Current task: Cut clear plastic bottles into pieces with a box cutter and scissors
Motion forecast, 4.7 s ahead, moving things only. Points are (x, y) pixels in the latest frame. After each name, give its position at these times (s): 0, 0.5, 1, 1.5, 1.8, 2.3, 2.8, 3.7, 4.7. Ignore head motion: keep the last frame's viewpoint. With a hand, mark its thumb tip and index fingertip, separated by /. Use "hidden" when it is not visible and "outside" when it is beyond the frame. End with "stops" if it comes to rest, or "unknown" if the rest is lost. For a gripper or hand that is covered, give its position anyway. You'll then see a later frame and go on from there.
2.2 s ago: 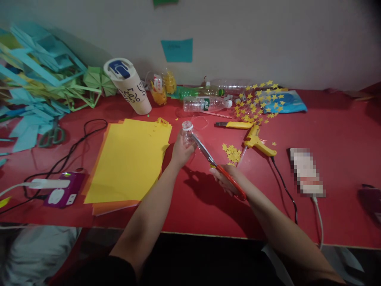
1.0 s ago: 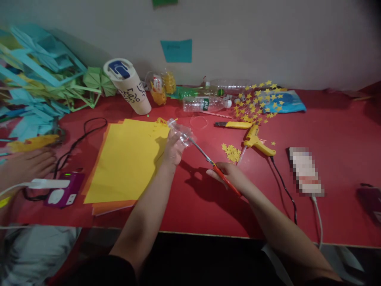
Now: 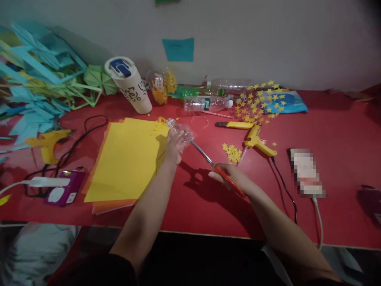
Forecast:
left hand: (183, 130)/(178, 126) (186, 129)/(181, 129) (186, 130)/(181, 129) (186, 129)/(181, 127) (186, 129)/(181, 127) (186, 130)/(179, 126) (187, 131)/(179, 123) (192, 135)/(185, 128) (197, 140)/(190, 131)

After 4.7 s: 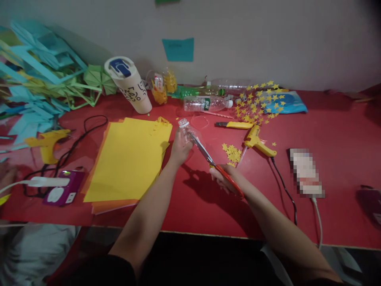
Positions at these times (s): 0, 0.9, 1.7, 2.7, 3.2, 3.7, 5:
clear plastic bottle top section: (187, 133) (189, 135) (184, 130) (171, 128) stops
red-handled scissors: (215, 165) (216, 165) (210, 157) (210, 153) (206, 151) (202, 155) (200, 157)
left hand: (197, 140)/(190, 131) (197, 142)/(191, 131) (191, 140)/(182, 124) (165, 124)/(169, 123) (171, 128)/(170, 124) (173, 127)/(167, 127) (172, 125)/(165, 124)
right hand: (204, 169)/(214, 178) (200, 169)/(217, 178) (196, 162)/(212, 169) (203, 161)/(218, 167) (198, 159)/(211, 165) (191, 162)/(208, 168) (189, 163)/(204, 171)

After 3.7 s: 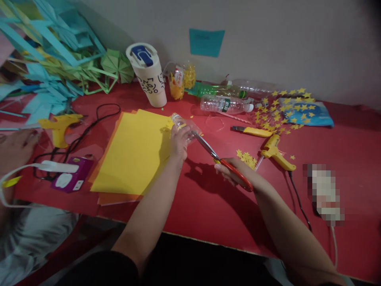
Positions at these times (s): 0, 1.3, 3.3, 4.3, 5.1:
clear plastic bottle top section: (185, 128) (184, 127) (189, 125) (192, 126) (193, 126)
left hand: (189, 126)/(182, 124) (189, 123)/(180, 121) (198, 129)/(190, 119) (202, 133)/(191, 121) (203, 136)/(193, 122)
right hand: (207, 166)/(222, 174) (205, 167)/(217, 176) (206, 164)/(221, 175) (207, 162)/(223, 174) (215, 160)/(225, 176)

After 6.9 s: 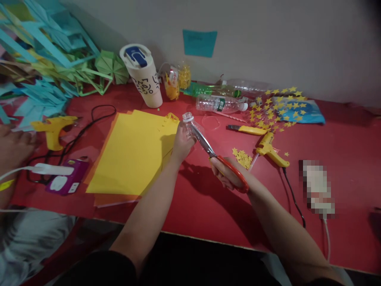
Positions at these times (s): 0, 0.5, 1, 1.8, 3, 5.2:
red-handled scissors: (215, 156) (222, 152) (225, 155) (219, 156) (214, 158) (215, 156)
left hand: (201, 135)/(190, 123) (188, 129)/(187, 117) (176, 118)/(184, 119) (185, 126)/(182, 122) (188, 123)/(185, 121) unknown
right hand: (205, 157)/(217, 173) (209, 157)/(222, 167) (214, 164)/(231, 168) (209, 165)/(225, 172) (203, 165)/(216, 174) (207, 159)/(217, 172)

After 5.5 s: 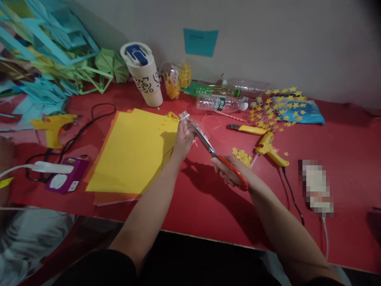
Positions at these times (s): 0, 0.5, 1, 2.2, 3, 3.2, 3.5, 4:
clear plastic bottle top section: (190, 126) (190, 126) (191, 127) (183, 124) (181, 126) (183, 126) stops
red-handled scissors: (216, 155) (217, 155) (217, 154) (216, 157) (224, 157) (222, 156) (221, 155) (217, 156)
left hand: (197, 126)/(193, 123) (200, 127)/(192, 122) (202, 130)/(195, 123) (190, 127)/(181, 115) (178, 124)/(179, 119) (181, 126)/(180, 120) (187, 129)/(183, 119) (193, 125)/(183, 122)
right hand: (206, 158)/(218, 170) (206, 159)/(218, 170) (208, 157)/(220, 170) (205, 164)/(220, 172) (214, 165)/(233, 169) (211, 163)/(229, 169) (211, 163)/(227, 170) (207, 165)/(224, 172)

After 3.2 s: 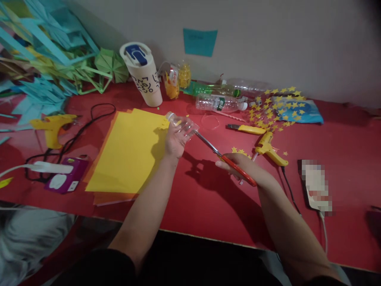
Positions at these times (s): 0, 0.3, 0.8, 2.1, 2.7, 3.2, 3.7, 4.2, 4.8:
clear plastic bottle top section: (182, 126) (184, 127) (184, 126) (183, 127) (182, 126) (186, 127) (186, 126) (189, 126) (192, 128)
red-handled scissors: (221, 156) (220, 155) (217, 156) (212, 159) (212, 159) (212, 158) (213, 157) stops
left hand: (181, 126)/(180, 120) (187, 128)/(182, 119) (192, 125)/(183, 122) (189, 124)/(183, 121) (189, 122)/(181, 121) (193, 126)/(185, 121) (197, 126)/(187, 120) (199, 129)/(188, 121) (205, 132)/(193, 123)
right hand: (210, 163)/(229, 168) (210, 162)/(226, 169) (207, 165)/(223, 171) (201, 164)/(215, 174) (199, 164)/(216, 173) (201, 162)/(215, 172) (201, 161)/(217, 171) (202, 162)/(218, 171) (205, 158)/(216, 170)

